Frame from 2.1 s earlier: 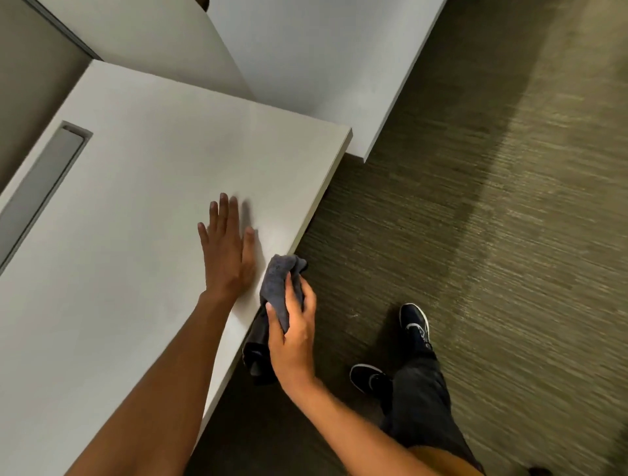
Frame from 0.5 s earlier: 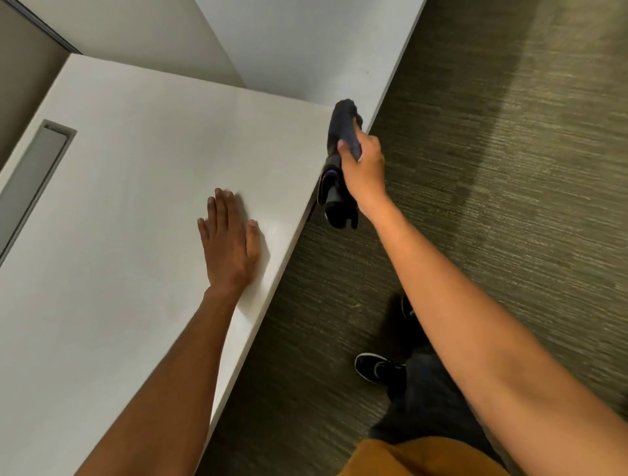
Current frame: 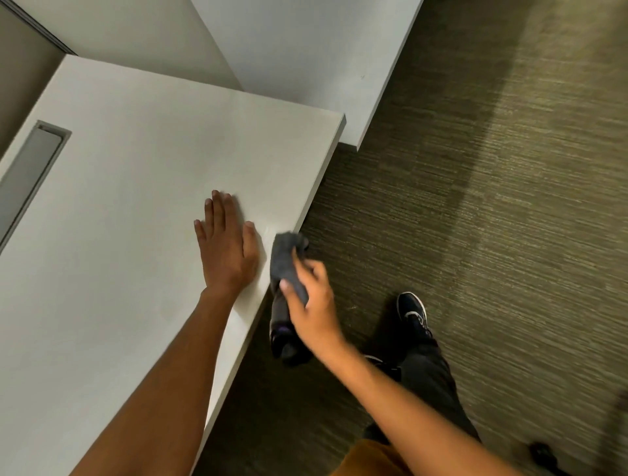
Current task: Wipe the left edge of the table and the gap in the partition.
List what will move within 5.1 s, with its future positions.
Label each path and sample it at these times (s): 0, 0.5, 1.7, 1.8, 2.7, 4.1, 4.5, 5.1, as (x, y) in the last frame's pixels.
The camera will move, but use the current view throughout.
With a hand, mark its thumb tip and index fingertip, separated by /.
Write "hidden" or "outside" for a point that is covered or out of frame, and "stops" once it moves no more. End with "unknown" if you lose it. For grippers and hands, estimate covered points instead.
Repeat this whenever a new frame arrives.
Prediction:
dark gray cloth: (287, 292) (293, 263) (289, 304) (293, 306) (397, 121) (286, 95) (348, 107) (276, 97)
left hand: (245, 223)/(225, 196) (245, 224)/(223, 197) (245, 225)/(221, 196) (244, 225)/(220, 196) (289, 139)/(248, 133) (286, 123)/(244, 132) stops
right hand: (284, 282)/(292, 251) (292, 252)/(305, 223) (284, 288)/(288, 260) (286, 290)/(287, 264) (380, 105)/(370, 97) (269, 82)/(255, 83) (335, 103)/(319, 96) (260, 81)/(248, 85)

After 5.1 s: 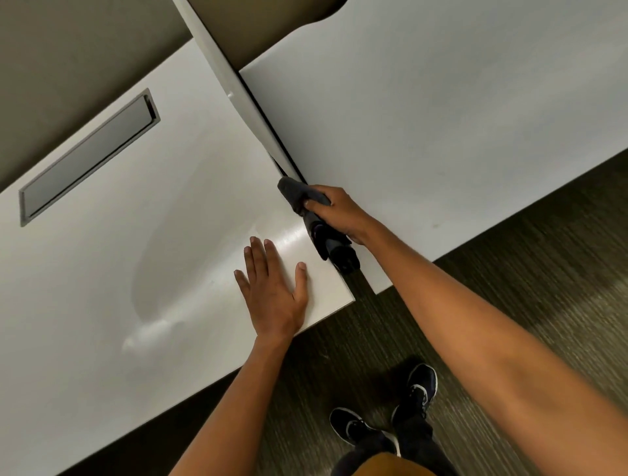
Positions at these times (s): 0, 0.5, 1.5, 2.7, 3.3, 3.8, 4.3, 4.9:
dark gray cloth: (316, 222) (379, 320) (325, 233) (258, 377) (164, 459) (267, 312) (157, 367) (251, 278)
left hand: (298, 265)/(265, 242) (297, 265)/(264, 242) (298, 265)/(265, 242) (172, 365)/(152, 334) (126, 377)/(112, 348) (123, 378)/(110, 350) (124, 378)/(112, 348) (114, 385)/(112, 348)
right hand: (307, 204)/(299, 194) (367, 303)/(356, 287) (314, 214)/(300, 202) (259, 363)/(287, 340) (161, 430)/(161, 417) (254, 304)/(256, 278) (154, 382)/(139, 353) (245, 276)/(240, 247)

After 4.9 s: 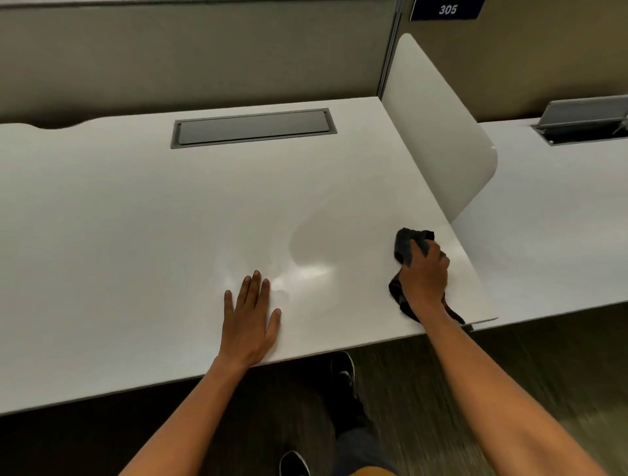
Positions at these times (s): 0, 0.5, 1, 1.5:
dark gray cloth: (414, 270) (397, 179) (375, 127) (360, 122)
left hand: (275, 309)/(263, 279) (308, 217)/(287, 193) (322, 159)/(301, 146) (318, 157)/(299, 142)
right hand: (413, 266)/(414, 244) (398, 174)/(399, 156) (373, 119)/(374, 106) (352, 118)/(358, 106)

